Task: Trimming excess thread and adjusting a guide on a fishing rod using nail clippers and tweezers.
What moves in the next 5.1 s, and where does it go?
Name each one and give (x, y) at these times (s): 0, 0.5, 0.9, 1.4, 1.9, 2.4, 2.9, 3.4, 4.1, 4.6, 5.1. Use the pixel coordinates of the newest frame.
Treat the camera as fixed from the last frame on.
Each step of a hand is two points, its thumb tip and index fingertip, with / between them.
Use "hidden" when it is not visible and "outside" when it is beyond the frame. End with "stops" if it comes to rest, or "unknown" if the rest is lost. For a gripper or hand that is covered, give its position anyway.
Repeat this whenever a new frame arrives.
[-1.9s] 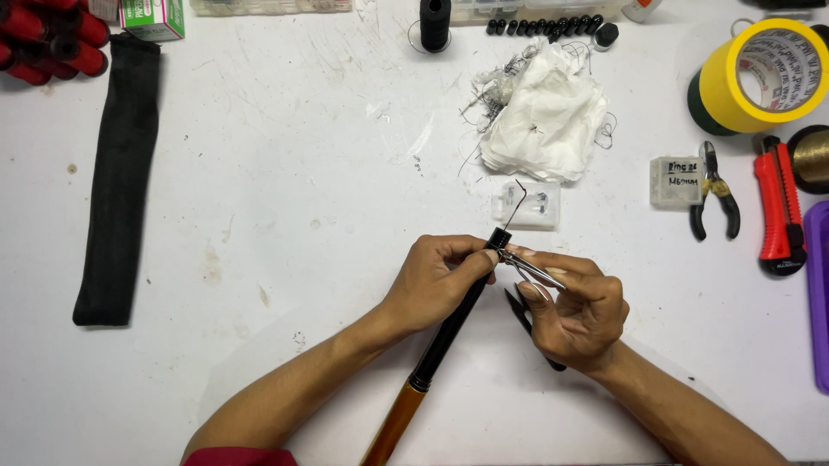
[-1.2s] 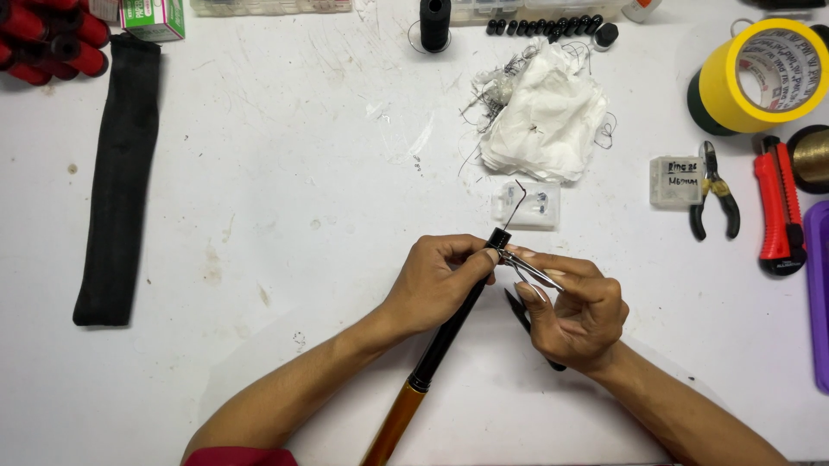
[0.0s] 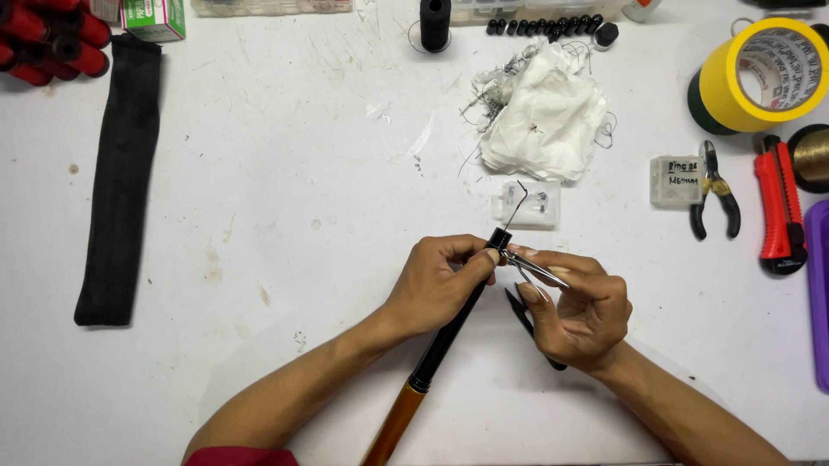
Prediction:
black and amber fishing rod: (431, 359) (431, 360) (432, 360) (432, 360) (432, 360) (432, 360) (434, 362) (433, 360) (422, 358) (424, 367) (415, 384)
silver nail clippers: (534, 269) (534, 269) (534, 269) (540, 267) (542, 267) (546, 266) (551, 266) (554, 266) (603, 264) (603, 284) hidden
left hand: (495, 254)/(498, 274) (495, 254)/(500, 272) (494, 255)/(497, 272) (494, 253)/(501, 269) (494, 253)/(501, 269) (495, 259)/(503, 265) (493, 257)/(520, 264) (490, 255)/(518, 260) (479, 248)/(497, 254) (482, 258)/(499, 260) (498, 280)/(512, 288)
right hand: (525, 284)/(557, 273) (525, 282)/(555, 274) (526, 281)/(556, 270) (526, 283)/(562, 270) (529, 284)/(567, 271) (531, 285)/(572, 270) (534, 288)/(576, 272) (538, 287)/(579, 269) (595, 262)/(605, 274) (598, 280)/(613, 294) (587, 285)/(592, 260)

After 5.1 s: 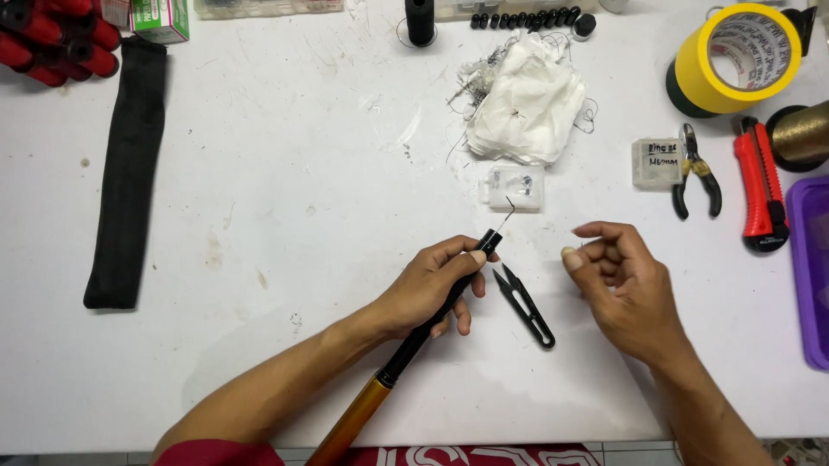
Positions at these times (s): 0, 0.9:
black and amber fishing rod: (404, 353) (424, 384)
left hand: (482, 253)/(498, 263) (507, 306)/(525, 313)
right hand: (570, 259)/(576, 236) (573, 237)/(588, 200)

